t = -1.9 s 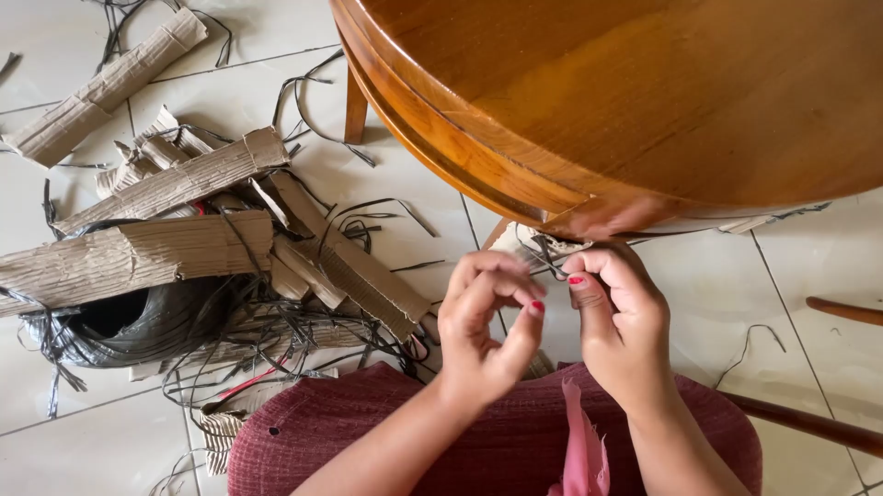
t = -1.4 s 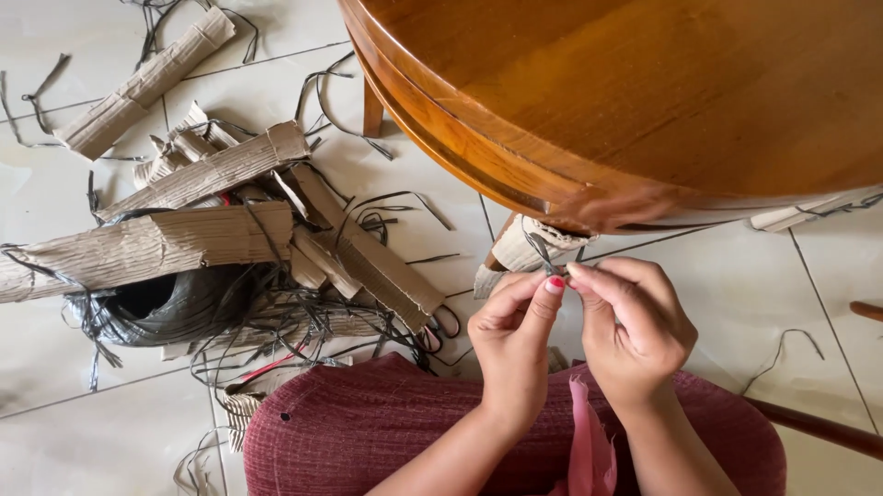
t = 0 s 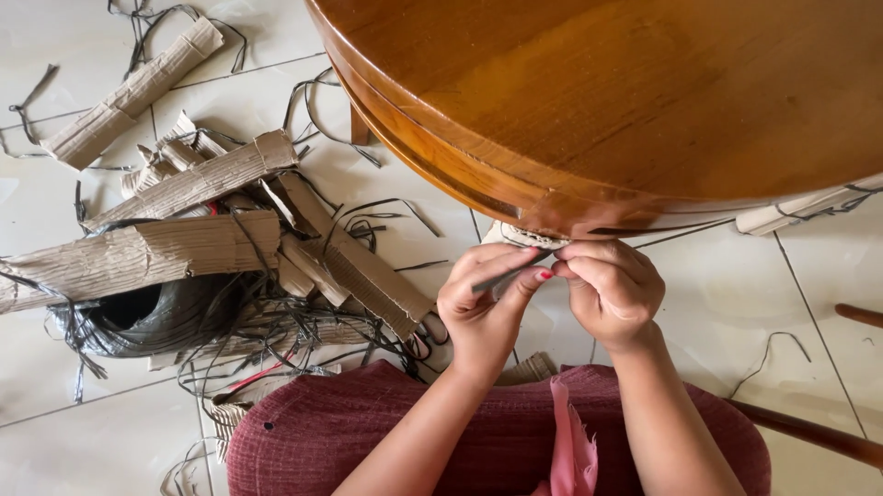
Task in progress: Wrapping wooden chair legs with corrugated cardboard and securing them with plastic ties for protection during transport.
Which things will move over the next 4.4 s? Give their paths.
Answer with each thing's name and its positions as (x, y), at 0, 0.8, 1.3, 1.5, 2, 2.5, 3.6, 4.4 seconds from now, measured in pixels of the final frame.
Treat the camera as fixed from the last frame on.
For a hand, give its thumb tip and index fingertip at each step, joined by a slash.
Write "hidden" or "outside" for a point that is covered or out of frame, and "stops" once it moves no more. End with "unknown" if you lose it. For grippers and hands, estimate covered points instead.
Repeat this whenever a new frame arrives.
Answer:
dark plastic tie: (541, 255) (564, 261) (559, 266) (558, 266) (550, 263) (542, 261) (551, 260) (528, 256)
left hand: (552, 271)/(531, 253) (544, 255)/(556, 263) (551, 257)/(558, 261) (546, 259)/(555, 262) (547, 258)/(545, 255) (527, 277)/(525, 261) (542, 270)/(510, 267) (506, 384)/(483, 354)
right hand: (554, 257)/(567, 262) (555, 283)/(564, 288) (562, 258)/(571, 263) (569, 255)/(573, 265) (572, 248)/(572, 265) (554, 267)/(559, 263) (561, 280)/(565, 264) (555, 342)/(565, 324)

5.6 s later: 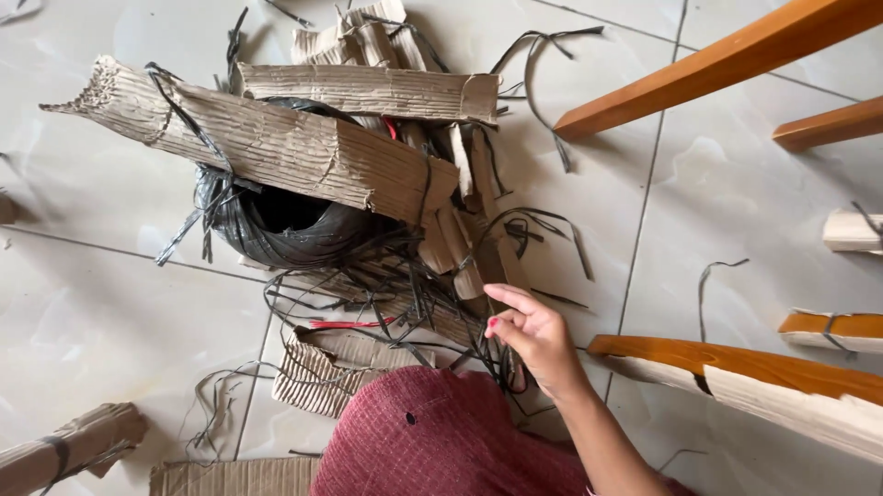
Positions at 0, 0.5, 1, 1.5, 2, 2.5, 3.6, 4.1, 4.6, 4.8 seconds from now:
dark plastic tie: (552, 216) (552, 216) (539, 304) (657, 420) (741, 379) (719, 373) (717, 379) (695, 381) (697, 394) (697, 394)
long folded corrugated cardboard strip: (494, 262) (494, 262) (498, 270) (529, 268) stops
right hand: (491, 318)/(490, 285) (457, 301)/(470, 259) (548, 342)/(540, 319) (705, 484)/(696, 464) (811, 431)/(817, 412) (774, 388)/(757, 413) (797, 404)/(778, 415) (765, 453)/(762, 429) (738, 458)/(756, 457) (778, 449)/(803, 439)

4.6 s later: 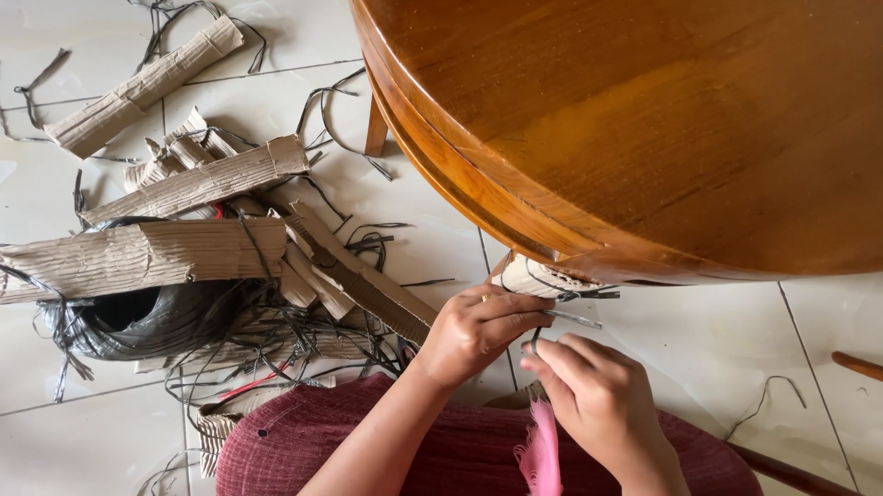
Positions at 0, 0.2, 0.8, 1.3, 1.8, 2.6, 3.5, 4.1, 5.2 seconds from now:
dark plastic tie: (548, 317) (543, 317) (541, 306) (534, 299) (534, 292) (534, 305) (540, 296) (550, 295) (555, 303)
left hand: (533, 330)/(546, 317) (530, 323)/(545, 312) (523, 304)/(532, 290) (519, 293)/(521, 275) (516, 295)/(519, 277) (488, 298)/(504, 305) (482, 270)/(504, 300) (542, 307)/(544, 315) (547, 306)/(552, 308)
right hand: (535, 360)/(539, 352) (552, 338)/(553, 321) (553, 321)/(541, 310) (551, 318)/(534, 308) (552, 316)/(533, 307) (569, 329)/(565, 318) (589, 306)/(558, 311) (580, 295)/(554, 298) (572, 324)/(556, 331)

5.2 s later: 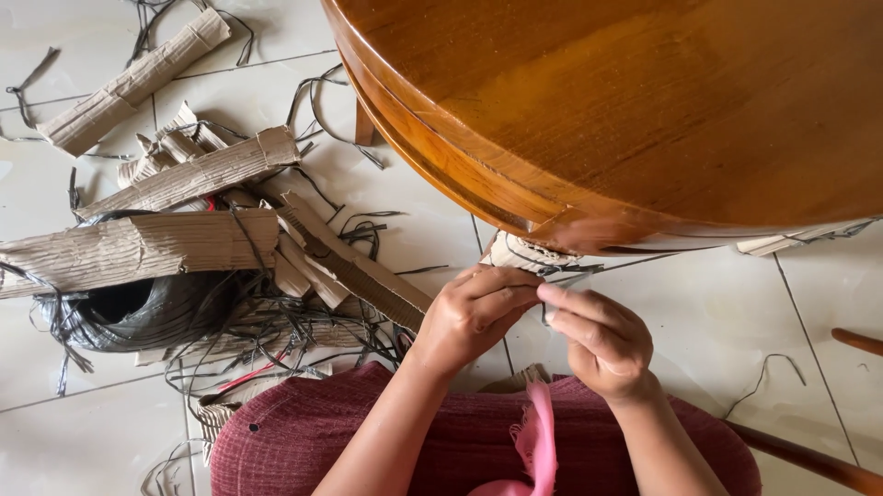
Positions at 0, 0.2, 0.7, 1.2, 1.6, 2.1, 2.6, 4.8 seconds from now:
dark plastic tie: (541, 289) (537, 292) (529, 281) (517, 274) (523, 280) (524, 283) (522, 279) (524, 256)
left hand: (533, 292)/(538, 294) (528, 289)/(536, 294) (519, 279)/(527, 275) (515, 292)/(496, 268) (506, 284)/(482, 272) (527, 291)/(480, 249) (517, 292)/(482, 265) unknown
right hand: (559, 310)/(543, 317) (553, 288)/(542, 292) (543, 284)/(533, 290) (541, 282)/(528, 285) (536, 275)/(533, 290) (533, 292)/(531, 291) (535, 278)/(532, 287) (513, 346)/(505, 331)

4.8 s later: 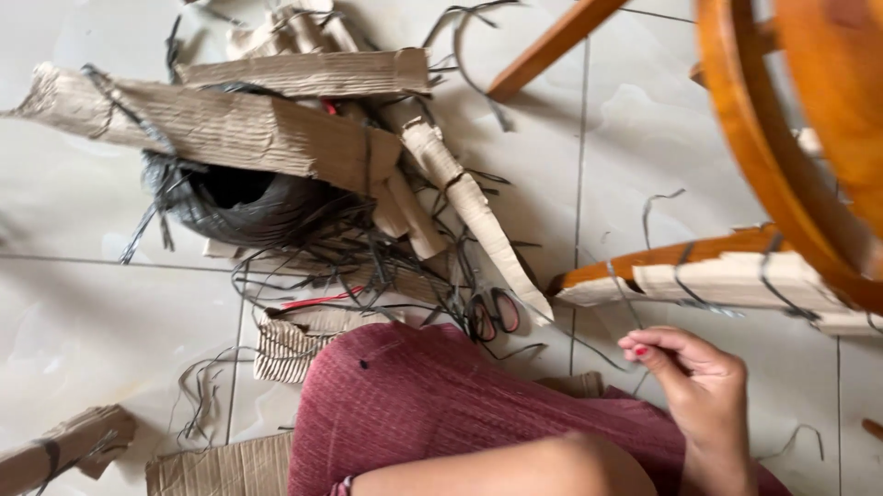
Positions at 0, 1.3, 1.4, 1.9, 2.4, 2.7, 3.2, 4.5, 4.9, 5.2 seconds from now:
long dark plastic tie: (632, 320) (617, 287) (625, 307) (714, 283) (667, 319) (671, 310) (729, 324) (615, 211) (586, 221) (577, 243)
right hand: (634, 351)/(631, 335) (599, 281)/(613, 288) (622, 291)/(632, 289) (743, 300)/(758, 283) (678, 372)/(669, 371) (697, 326)/(689, 312) (750, 296)/(730, 293) (661, 257)/(662, 260) (653, 265)/(651, 268) (614, 274)/(645, 286)

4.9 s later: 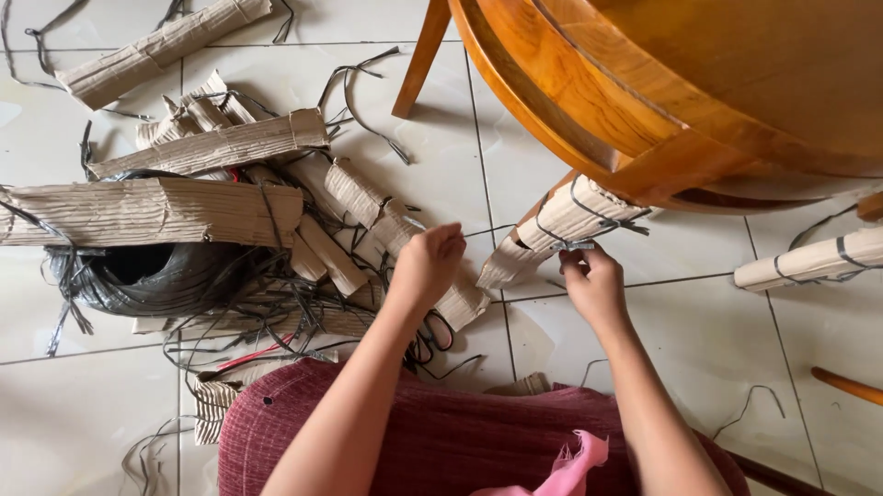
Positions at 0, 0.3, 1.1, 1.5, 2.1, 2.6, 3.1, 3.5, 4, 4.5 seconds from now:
long dark plastic tie: (494, 230) (481, 251) (513, 292) (542, 302) (550, 294) (542, 297) (545, 297) (541, 306) (540, 289) (513, 275)
left hand: (462, 246)/(463, 229) (453, 277)/(453, 272) (505, 333)/(503, 339) (528, 297)/(538, 284) (529, 295)/(540, 284) (536, 296)/(544, 290) (540, 298)/(546, 295) (541, 303)/(547, 301) (523, 275)/(527, 293) (473, 218)/(484, 229)
right hand: (567, 258)/(566, 260) (523, 273)/(553, 279) (520, 280)/(506, 267) (556, 322)/(535, 314) (541, 330)/(540, 324) (569, 311)/(559, 298) (549, 286)/(546, 283) (554, 286)/(544, 281) (579, 280)/(558, 273) (513, 311)/(501, 322)

